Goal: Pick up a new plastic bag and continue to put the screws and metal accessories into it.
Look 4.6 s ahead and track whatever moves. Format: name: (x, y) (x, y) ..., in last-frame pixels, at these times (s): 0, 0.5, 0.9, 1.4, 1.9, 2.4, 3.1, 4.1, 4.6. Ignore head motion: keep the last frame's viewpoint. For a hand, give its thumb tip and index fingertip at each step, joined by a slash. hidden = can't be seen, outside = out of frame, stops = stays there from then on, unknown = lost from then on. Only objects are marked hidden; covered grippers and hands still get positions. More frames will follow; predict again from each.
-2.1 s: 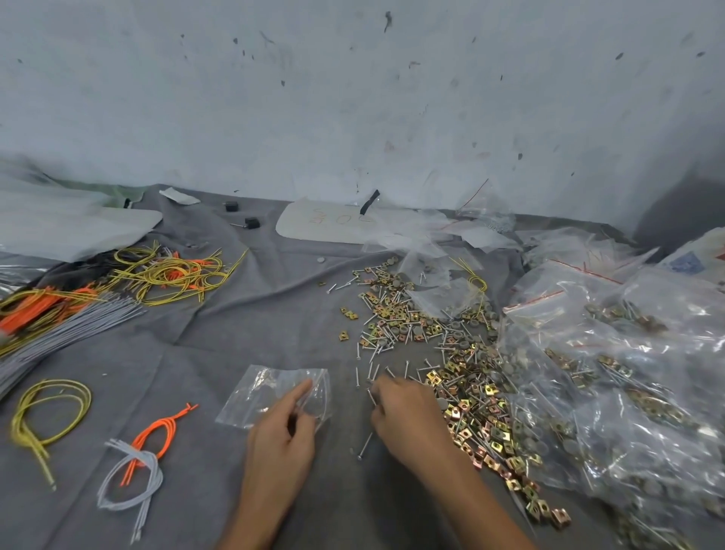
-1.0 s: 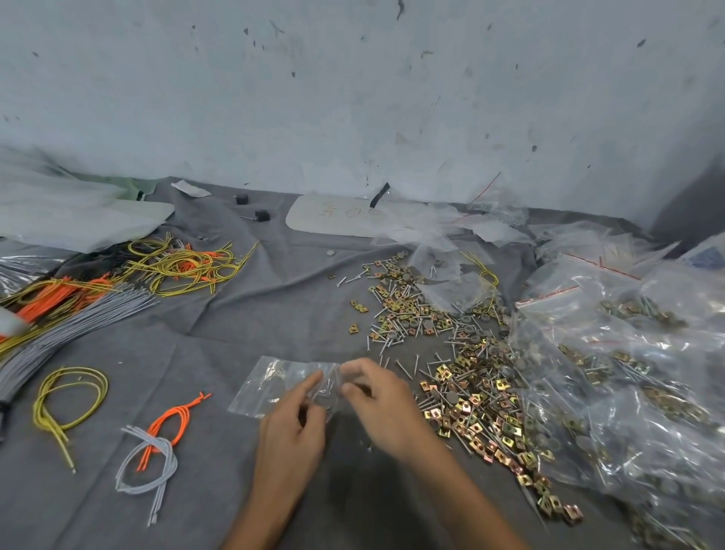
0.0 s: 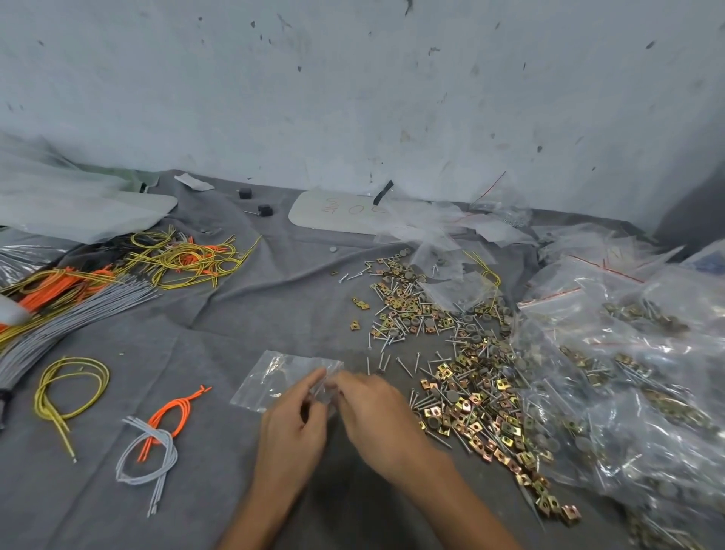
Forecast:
small clear zip bag: (287, 381) (288, 381) (285, 383) (288, 383) (290, 384) (295, 386) (296, 386) (313, 385) (310, 387)
silver screw: (368, 365) (366, 364) (356, 387) hidden hidden hidden hidden hidden hidden
left hand: (317, 400)/(325, 367) (318, 403)/(327, 366) (315, 403)/(323, 368) (320, 406)/(326, 371) (323, 409)/(331, 377) (329, 409)/(335, 380) (329, 409)/(336, 379) (329, 417)/(340, 384) (329, 413)/(340, 384)
right hand: (340, 391)/(328, 380) (359, 367)/(370, 369) (364, 380)/(369, 397) (337, 410)/(332, 408) (342, 432)/(337, 419) (438, 431)/(434, 428) (438, 417)/(431, 403) (345, 435)/(335, 429) (401, 423)/(407, 413)

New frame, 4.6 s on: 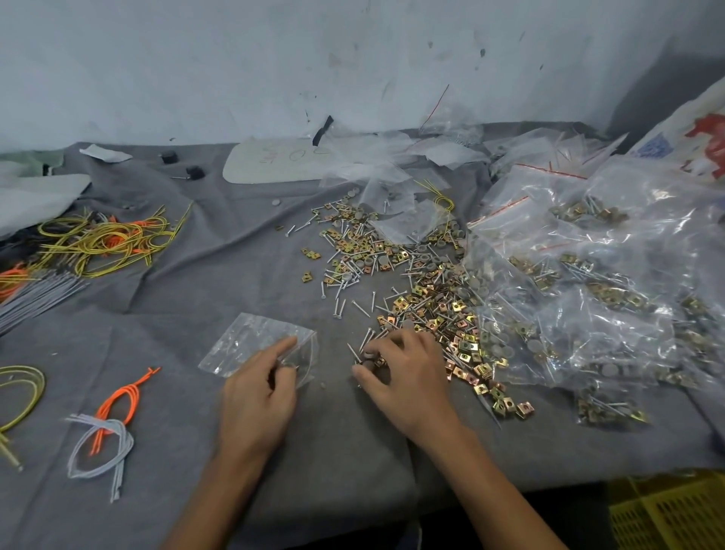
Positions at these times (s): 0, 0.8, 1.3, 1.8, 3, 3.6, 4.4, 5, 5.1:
right hand: (359, 363)/(367, 352) (375, 351)/(379, 346) (379, 352)/(379, 352) (303, 376)/(304, 373) (308, 380)/(307, 376) (408, 319)/(395, 310) (306, 390)/(303, 379) (353, 320)/(338, 314) (392, 274)/(378, 269)

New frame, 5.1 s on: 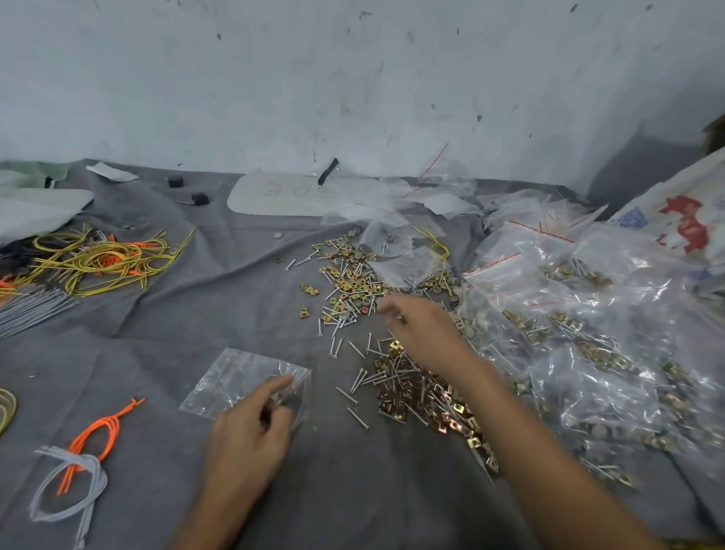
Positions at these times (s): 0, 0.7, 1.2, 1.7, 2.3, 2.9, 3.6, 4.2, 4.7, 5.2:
left hand: (280, 410)/(295, 379) (279, 408)/(294, 379) (279, 410)/(295, 380) (281, 407)/(295, 378) (277, 408)/(291, 377) (275, 407)/(290, 375) (270, 407)/(286, 375) (241, 398)/(259, 364) (295, 418)/(297, 383) (302, 417)/(301, 393)
right hand: (391, 317)/(378, 312) (425, 301)/(429, 304) (431, 302)/(428, 299) (404, 304)/(406, 309) (300, 414)/(298, 405) (294, 410)/(296, 403) (370, 373)/(351, 362) (363, 377)/(365, 376) (398, 401)/(392, 386) (423, 425)/(418, 405)

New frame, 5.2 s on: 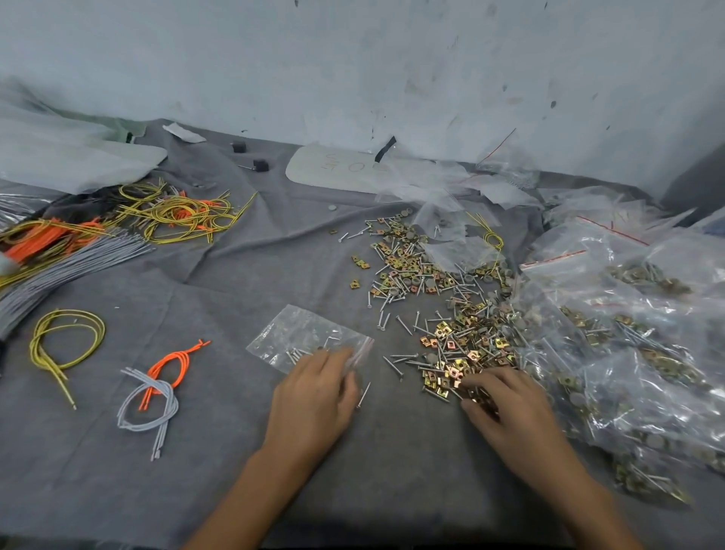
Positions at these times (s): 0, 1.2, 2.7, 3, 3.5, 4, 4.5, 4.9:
square brass clip: hidden hidden hidden hidden (415, 365) (344, 348) hidden hidden
square brass clip: hidden hidden hidden hidden hidden hidden (423, 382) (377, 365)
left hand: (350, 380)/(351, 358) (324, 352)/(332, 336) stops
right hand: (466, 407)/(462, 387) (424, 349)/(414, 349) (341, 352)/(333, 337) (426, 358)/(420, 360) (418, 369)/(419, 370) (352, 351)/(351, 350) (428, 380)/(429, 369) (379, 365)/(380, 349)

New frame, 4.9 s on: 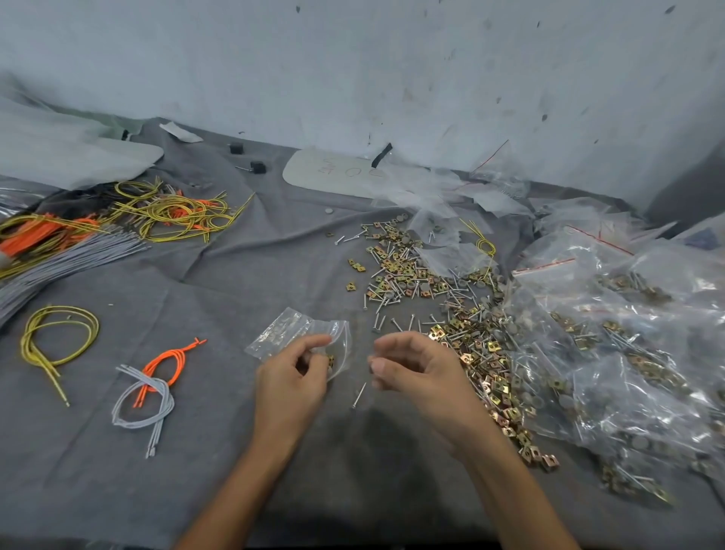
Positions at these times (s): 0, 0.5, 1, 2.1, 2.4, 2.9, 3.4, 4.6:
small clear zip bag: (300, 339) (295, 337) (301, 340) (305, 345) (328, 369) (373, 405) (447, 498) (509, 543)
square brass clip: (373, 365) (335, 359) hidden hidden hidden hidden hidden hidden
left hand: (317, 356)/(333, 339) (314, 356)/(332, 341) (316, 356)/(334, 340) (320, 362)/(339, 354) (325, 375)/(319, 357) (363, 362)/(364, 362) (458, 441)/(441, 426) (488, 473)/(452, 433)
right hand: (375, 365)/(376, 349) (346, 360)/(336, 341) (415, 366)/(409, 363) (342, 351)/(329, 318) (358, 318)/(342, 312) (418, 362)/(406, 335) (467, 430)/(465, 427) (605, 478)/(596, 486)

